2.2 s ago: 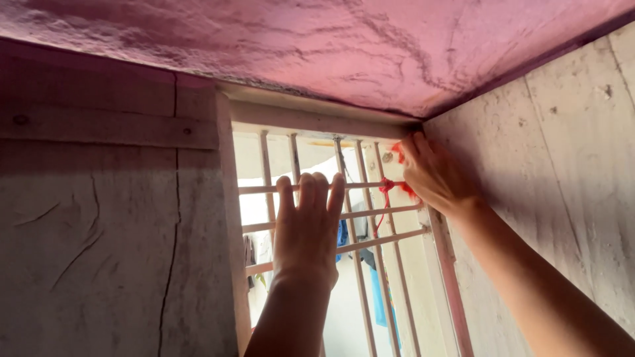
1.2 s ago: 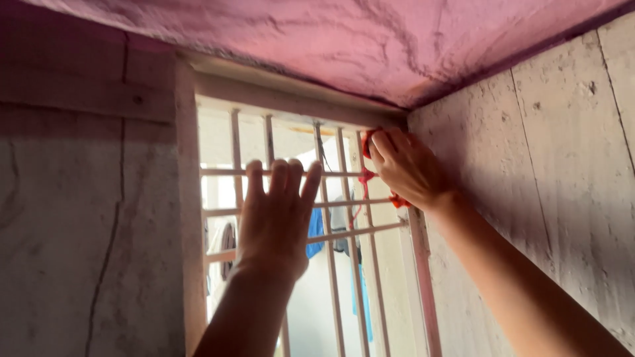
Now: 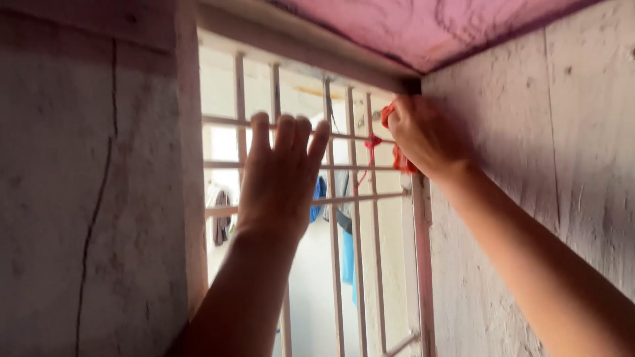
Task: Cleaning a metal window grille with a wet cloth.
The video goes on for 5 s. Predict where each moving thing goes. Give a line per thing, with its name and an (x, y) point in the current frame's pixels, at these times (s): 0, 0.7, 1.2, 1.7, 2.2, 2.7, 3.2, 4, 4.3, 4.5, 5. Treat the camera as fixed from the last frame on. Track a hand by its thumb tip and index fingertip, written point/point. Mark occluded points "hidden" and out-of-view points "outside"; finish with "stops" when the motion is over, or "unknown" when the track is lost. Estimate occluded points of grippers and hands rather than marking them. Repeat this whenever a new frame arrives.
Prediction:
orange-red cloth: (397, 144) (399, 133) (398, 129) (393, 134) (387, 91) (382, 111) (385, 93) (384, 129) (355, 119) (356, 129) (353, 143)
left hand: (282, 188)/(320, 117) (279, 174)/(322, 105) (290, 172)/(325, 107) (296, 173)/(324, 105) (295, 170)/(323, 105) (302, 173)/(326, 106) (304, 172)/(333, 106) (310, 171)/(336, 98) (316, 164)/(340, 87) (314, 161)/(341, 84) (306, 167)/(344, 86)
right hand: (399, 114)/(400, 111) (403, 120)/(393, 127) (397, 125)/(401, 129) (399, 121)/(395, 121) (399, 95)/(394, 73) (387, 108)/(383, 81) (403, 95)/(392, 70) (386, 119)/(369, 97) (336, 95)/(332, 74) (342, 102)/(335, 87) (346, 118)/(333, 97)

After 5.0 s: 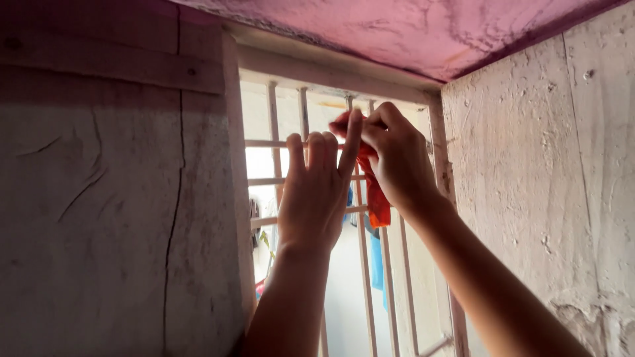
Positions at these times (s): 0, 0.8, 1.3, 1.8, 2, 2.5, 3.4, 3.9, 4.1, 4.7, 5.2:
orange-red cloth: (367, 161) (324, 128) (310, 110) (317, 127) (316, 115) (319, 111) (296, 123) (344, 141) (358, 109) (301, 136) (302, 140)
left hand: (327, 186)/(354, 114) (313, 195)/(285, 120) (306, 195)/(275, 140) (303, 196)/(282, 132) (295, 185)/(284, 125) (289, 209)/(283, 154) (293, 218)/(288, 154) (291, 218)/(291, 159) (287, 213)/(291, 153) (292, 219)/(295, 154) (294, 208)/(285, 154)
right hand: (359, 139)/(346, 122) (321, 98)/(315, 86) (304, 90)/(315, 75) (312, 92)/(328, 83) (311, 97)/(331, 87) (322, 106)/(327, 97) (291, 93)/(304, 88) (336, 111)/(343, 93) (344, 99)/(349, 88) (298, 118)/(301, 123) (298, 117)/(299, 115)

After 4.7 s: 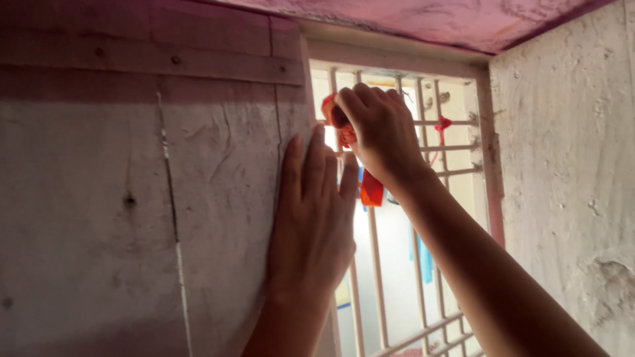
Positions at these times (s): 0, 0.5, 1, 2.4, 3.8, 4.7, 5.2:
orange-red cloth: (344, 131) (346, 135) (436, 134) (455, 141) (468, 94) (458, 136) (449, 102)
left hand: (341, 210)/(342, 149) (343, 200)/(333, 150) (347, 190)/(344, 127) (396, 223)/(379, 122) (404, 220)/(376, 123) (404, 207)/(368, 121) (402, 204)/(370, 125)
right hand: (341, 114)/(345, 119) (341, 113)/(343, 112) (428, 137)/(428, 122) (452, 147)/(441, 118) (461, 117)/(467, 108) (458, 157)/(460, 130) (451, 110)/(454, 100)

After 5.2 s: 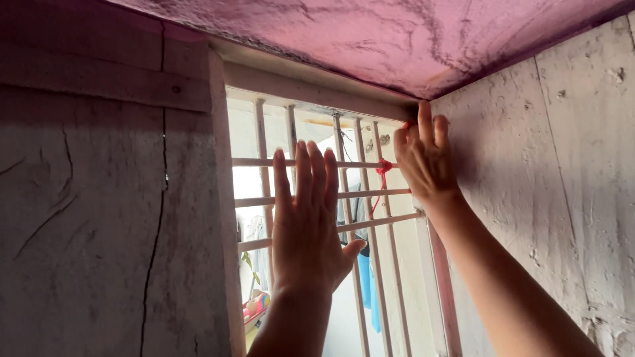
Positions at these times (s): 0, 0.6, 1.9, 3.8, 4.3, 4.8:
orange-red cloth: (408, 131) (417, 139) (434, 329) hidden outside outside
left hand: (362, 240)/(329, 151) (361, 239)/(330, 150) (365, 249)/(339, 162) outside outside outside
right hand: (410, 139)/(413, 129) (428, 135)/(437, 142) (446, 319)/(448, 320) unknown

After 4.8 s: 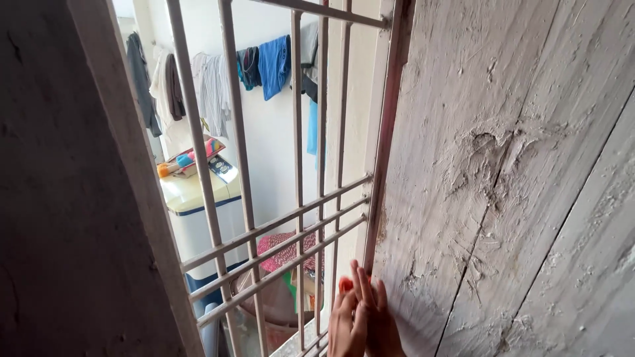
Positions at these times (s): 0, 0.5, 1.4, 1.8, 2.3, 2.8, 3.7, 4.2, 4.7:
orange-red cloth: (347, 286) (351, 290) (355, 306) (346, 309) (343, 329) (342, 338) outside outside outside
left hand: (362, 299)/(359, 287) (352, 302)/(353, 286) (356, 323)/(356, 312) (353, 324)/(345, 311) (353, 353)/(348, 336) outside outside outside outside
right hand: (345, 291)/(355, 265) (350, 297)/(352, 276) (349, 323)/(351, 298) (346, 323)/(347, 298) (341, 337)/(341, 322) outside outside outside outside

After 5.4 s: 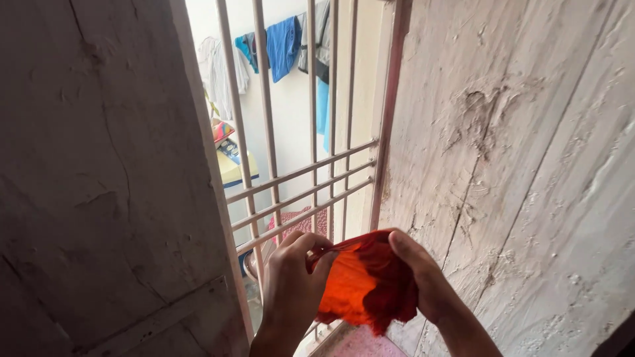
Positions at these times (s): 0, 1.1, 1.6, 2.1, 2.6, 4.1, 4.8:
orange-red cloth: (365, 283) (401, 233) (370, 63) (345, 2) outside outside outside
left hand: (333, 254)/(328, 242) (352, 214)/(340, 199) outside outside outside outside outside
right hand: (394, 234)/(373, 241) (415, 217)/(379, 204) (380, 52)/(394, 21) outside outside outside outside

